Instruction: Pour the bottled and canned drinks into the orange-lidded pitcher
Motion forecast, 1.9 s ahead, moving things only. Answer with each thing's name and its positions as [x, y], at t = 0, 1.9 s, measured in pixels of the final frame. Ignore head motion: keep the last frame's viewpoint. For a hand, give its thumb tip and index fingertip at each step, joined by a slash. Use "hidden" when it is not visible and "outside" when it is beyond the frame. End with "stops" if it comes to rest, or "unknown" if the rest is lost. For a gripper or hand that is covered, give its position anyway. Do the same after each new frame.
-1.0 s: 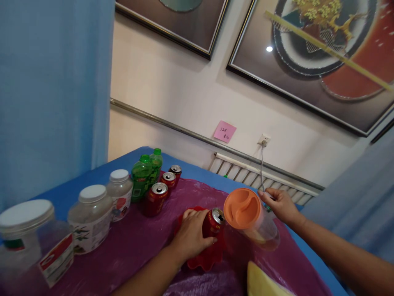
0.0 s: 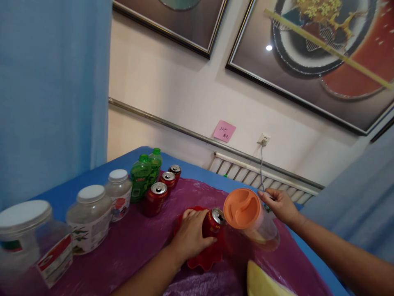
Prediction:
red drink can: [213, 224] [207, 217]
left hand: [214, 243]/[213, 215] [209, 227]/[206, 204]
right hand: [257, 193]/[273, 204] [276, 205]/[273, 218]

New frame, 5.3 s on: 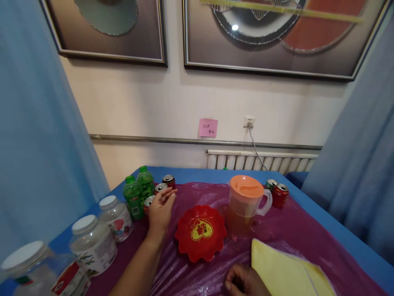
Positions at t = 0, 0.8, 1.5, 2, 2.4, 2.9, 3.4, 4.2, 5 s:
clear pitcher with orange lid: [243, 206] [243, 206] [243, 206] [243, 206] [243, 206] [241, 201] [242, 197] [232, 198] [231, 199]
red drink can: [150, 206] [153, 209] [211, 224] [229, 225] [199, 204] [198, 209] [197, 211] [197, 215] [197, 215]
left hand: [176, 193]/[172, 190] [159, 211]/[147, 202] [224, 233]/[205, 213] [228, 246]/[225, 214] [201, 209]/[194, 196] [199, 218]/[194, 201] [200, 222]/[196, 204] [201, 227]/[199, 206] [203, 228]/[200, 207]
right hand: [226, 287]/[229, 290] [234, 265]/[234, 278] [218, 280]/[224, 228] [231, 258]/[225, 217] [271, 205]/[273, 197] [262, 185]/[264, 197] [250, 170]/[260, 180] [233, 171]/[250, 175] [230, 173]/[247, 175]

